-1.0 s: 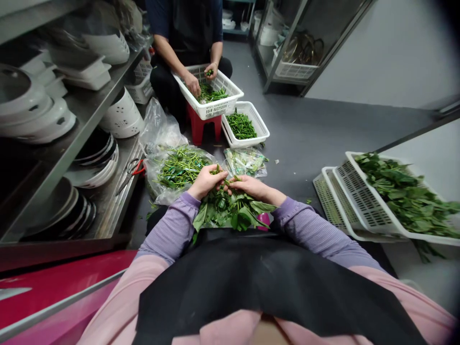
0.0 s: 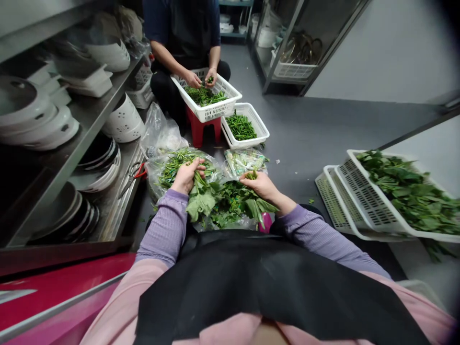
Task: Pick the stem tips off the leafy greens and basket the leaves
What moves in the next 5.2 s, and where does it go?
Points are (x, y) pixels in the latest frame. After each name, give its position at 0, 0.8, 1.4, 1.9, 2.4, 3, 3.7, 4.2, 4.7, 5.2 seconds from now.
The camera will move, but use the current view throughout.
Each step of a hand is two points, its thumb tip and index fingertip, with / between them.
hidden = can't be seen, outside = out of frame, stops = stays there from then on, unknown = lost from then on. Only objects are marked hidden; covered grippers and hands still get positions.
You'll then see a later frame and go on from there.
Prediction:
loose bunch of leafy greens: (201, 195) (219, 204) (218, 205) (215, 205) (213, 202) (227, 204) (199, 181) (231, 189) (227, 207) (227, 206)
handful of picked green leaves: (257, 201) (249, 196) (252, 206) (255, 209) (261, 200) (253, 212) (387, 190) (433, 177) hidden hidden
left hand: (201, 158)/(204, 161) (224, 167)/(227, 167) (235, 174)/(230, 178) (234, 176)/(233, 180) (225, 166)/(222, 171) (234, 179)/(232, 182) (194, 163)/(191, 163) (234, 161)/(231, 159) (236, 170)/(235, 173) (235, 179)/(238, 176)
right hand: (241, 180)/(242, 180) (241, 169)/(243, 174) (234, 187)/(232, 190) (236, 191)/(233, 191) (252, 179)/(252, 182) (244, 180)/(246, 187) (399, 186)/(397, 187) (396, 177)/(392, 176) unknown

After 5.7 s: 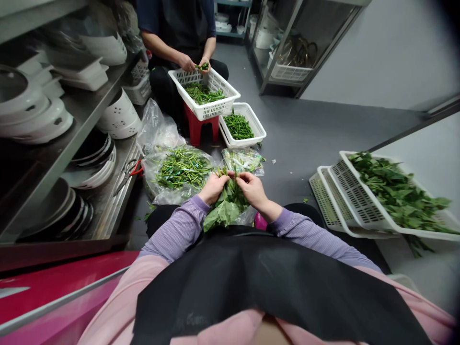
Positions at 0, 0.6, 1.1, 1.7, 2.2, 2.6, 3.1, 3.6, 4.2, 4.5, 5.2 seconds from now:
loose bunch of leafy greens: (225, 204) (219, 203) (219, 203) (208, 192) (193, 190) (220, 203) (223, 199) (211, 200) (216, 202) (220, 199) (223, 203)
handful of picked green leaves: hidden (253, 205) (251, 206) (245, 207) (249, 200) (240, 201) (243, 199) (247, 191) (247, 202) (239, 208) (243, 201)
left hand: (231, 179)/(234, 176) (231, 171)/(233, 171) (231, 170)/(227, 174) (241, 185)/(238, 185) (196, 159)/(195, 161) (229, 166)/(237, 165) (226, 165)/(226, 168) (228, 170)/(225, 172) (233, 172)/(231, 178) (222, 167)/(220, 172) (226, 163)/(237, 163)
right hand: (237, 178)/(237, 179) (236, 181)/(234, 188) (234, 187)/(238, 190) (235, 183)/(237, 188) (241, 182)/(242, 185) (224, 181)/(223, 178) (237, 174)/(236, 177) (246, 167)/(247, 173) (238, 184)/(239, 191) (232, 199)/(235, 201) (227, 180)/(225, 177)

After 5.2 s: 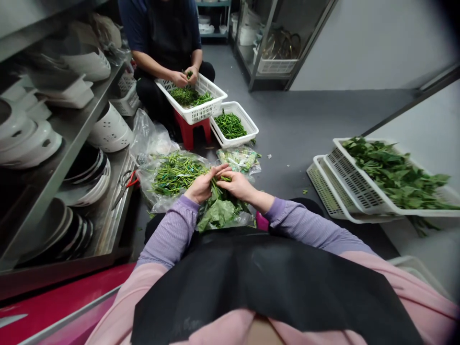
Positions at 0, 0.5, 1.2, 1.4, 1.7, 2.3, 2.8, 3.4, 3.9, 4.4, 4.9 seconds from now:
loose bunch of leafy greens: (217, 207) (219, 208) (221, 209) (215, 204) (220, 207) (213, 207) (220, 201) (194, 194) (218, 209) (217, 206) (217, 203)
handful of picked green leaves: (237, 203) (241, 199) (239, 198) (252, 190) (243, 209) (244, 209) (245, 207) (249, 198) (237, 208) (235, 209) (241, 205)
left hand: (216, 167)/(227, 166) (222, 172)/(229, 165) (224, 176)/(231, 170) (212, 165)/(223, 160) (218, 167)/(228, 164) (223, 173)/(226, 176) (229, 182)/(230, 182) (189, 162)/(191, 164) (223, 169)/(234, 168) (222, 169)/(230, 172) (224, 173)/(228, 176)
right hand: (218, 184)/(217, 181) (228, 174)/(228, 173) (234, 174)/(233, 170) (243, 173)/(241, 173) (225, 195)/(223, 195) (230, 190)/(230, 195) (231, 186)/(236, 191) (244, 176)/(252, 181) (220, 183)/(221, 183) (222, 189)/(224, 189) (231, 187)/(229, 191)

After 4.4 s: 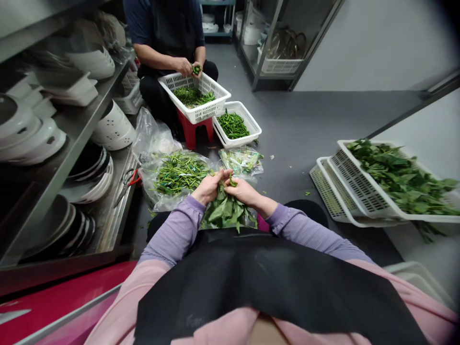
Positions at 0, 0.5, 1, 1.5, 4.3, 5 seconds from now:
handful of picked green leaves: (237, 209) (243, 205) (249, 195) (242, 213) hidden hidden
left hand: (224, 169)/(233, 172) (227, 173)/(230, 176) (212, 163)/(218, 168) (219, 167)/(224, 174) (237, 198)/(235, 195) (235, 186)/(225, 178)
right hand: (225, 189)/(226, 189) (233, 187)/(231, 191) (243, 178)/(243, 181) (223, 194)/(220, 188) (258, 194)/(254, 189) (237, 200)/(226, 186)

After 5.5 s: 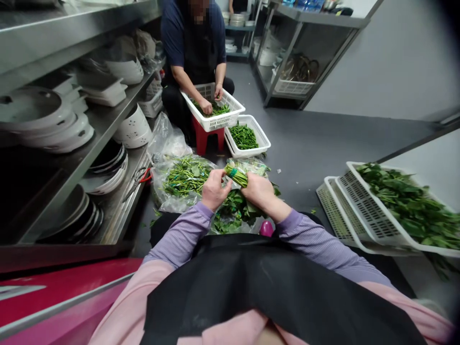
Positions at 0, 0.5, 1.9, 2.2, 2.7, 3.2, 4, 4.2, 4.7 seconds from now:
thick bundle of leafy greens: (249, 189) (246, 202) (266, 187) (263, 191) (259, 192) (268, 190) (274, 189) (273, 190) (278, 195)
teal band: (233, 172) (229, 177) (232, 189) (238, 195) (232, 197) (239, 189) (239, 187) (238, 187) (250, 181)
left hand: (228, 181)/(225, 175) (224, 184)/(227, 171) (236, 191)/(237, 188) (239, 186)/(239, 188) (239, 182)/(232, 190) (235, 185)/(234, 184) (237, 189)/(237, 190) (237, 188)/(237, 189) (234, 182)/(234, 182)
right hand: (245, 186)/(246, 181) (242, 197)/(242, 192) (252, 189)/(251, 187) (254, 192)/(252, 188) (250, 189)/(249, 189) (260, 189)/(258, 188) (261, 187)/(259, 187) (259, 188)/(258, 189) (270, 192)/(267, 186)

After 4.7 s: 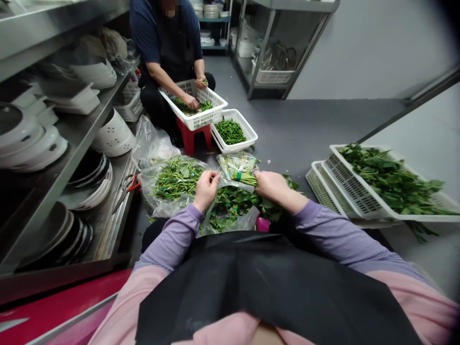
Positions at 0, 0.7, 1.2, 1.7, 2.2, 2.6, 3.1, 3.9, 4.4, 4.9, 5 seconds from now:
thick bundle of leafy greens: (266, 187) (266, 202) (263, 192) (263, 195) (263, 195) (264, 194) (265, 193) (265, 197) (269, 203) (302, 208) (297, 193)
teal band: (238, 176) (239, 195) (245, 202) (243, 211) (243, 211) (243, 209) (243, 208) (241, 209) (246, 213) (236, 200) (228, 183)
left hand: (222, 180)/(222, 180) (212, 169)/(210, 174) (235, 206)/(241, 199) (241, 208)/(242, 205) (240, 207)/(241, 203) (239, 205)/(240, 200) (239, 193)/(232, 209) (240, 203)/(230, 209) (246, 204)/(231, 210) (230, 189)/(220, 201) (222, 179)/(217, 187)
right hand: (258, 185)/(256, 179) (259, 201)/(254, 196) (256, 195)/(252, 191) (255, 196)/(254, 196) (255, 195)/(255, 194) (256, 194)/(256, 194) (259, 193)/(257, 193) (256, 198)/(257, 198) (263, 201)/(264, 202) (295, 199)/(294, 198) (291, 191)/(290, 187)

